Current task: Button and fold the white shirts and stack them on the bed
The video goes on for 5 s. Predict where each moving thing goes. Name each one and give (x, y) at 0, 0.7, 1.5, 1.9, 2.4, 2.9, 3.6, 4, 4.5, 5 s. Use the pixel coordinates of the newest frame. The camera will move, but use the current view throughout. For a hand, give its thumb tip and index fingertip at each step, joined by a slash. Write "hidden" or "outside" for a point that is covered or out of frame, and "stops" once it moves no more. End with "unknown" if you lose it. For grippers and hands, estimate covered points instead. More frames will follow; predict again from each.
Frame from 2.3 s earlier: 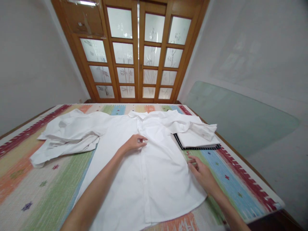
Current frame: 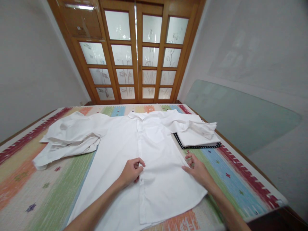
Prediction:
left hand: (141, 169)/(144, 167) (145, 167)/(145, 167) (150, 180)/(150, 159) (150, 183)/(149, 161) (146, 168)/(143, 153) (142, 137)/(138, 131) (136, 135)/(135, 130) (130, 139)/(129, 136) (130, 143)/(126, 136) (115, 137)/(110, 132)

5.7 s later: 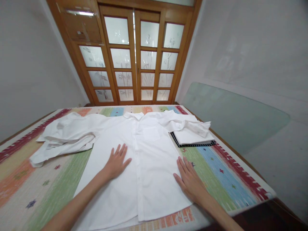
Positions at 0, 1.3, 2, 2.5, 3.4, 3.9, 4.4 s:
white button-up shirt: (137, 160) (139, 162) (138, 159) (138, 158) (137, 154) stops
left hand: (129, 159)/(127, 147) (141, 175)/(142, 159) (142, 145)/(141, 138) stops
right hand: (175, 175)/(177, 159) (183, 182)/(185, 164) (184, 181)/(184, 164) (140, 136)/(140, 131) (133, 122)/(134, 119) (137, 119)/(135, 118) (136, 118)/(136, 118)

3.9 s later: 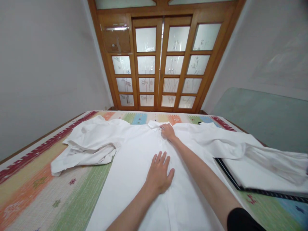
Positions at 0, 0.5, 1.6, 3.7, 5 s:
white button-up shirt: (166, 179) (166, 178) (162, 173) stops
left hand: (174, 170)/(170, 157) (174, 170)/(170, 157) (160, 144)/(159, 139) (158, 127)/(153, 124) (161, 128)/(157, 124)

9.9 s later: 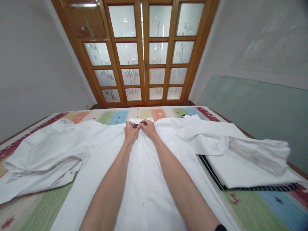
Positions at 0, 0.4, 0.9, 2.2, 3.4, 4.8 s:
left hand: (140, 127)/(132, 124) (140, 127)/(131, 124) (140, 127)/(135, 123) (141, 125)/(138, 125) (140, 126)/(135, 123) (139, 126)/(134, 124)

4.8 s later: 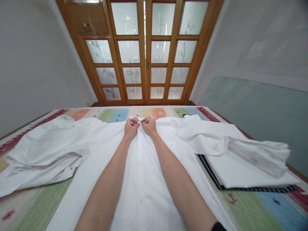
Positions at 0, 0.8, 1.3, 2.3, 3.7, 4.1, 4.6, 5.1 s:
left hand: (139, 124)/(134, 122) (136, 125)/(138, 123) (136, 126)/(138, 127) (131, 129)/(133, 127) (138, 133)/(140, 127) (139, 133)/(140, 129) (133, 134)/(137, 133) (134, 139)/(138, 134)
right hand: (143, 123)/(140, 122) (142, 123)/(140, 122) (145, 121)/(145, 121) (142, 132)/(144, 126) (142, 129)/(140, 126) (143, 128)/(140, 125) (143, 131)/(142, 130) (143, 137)/(142, 132)

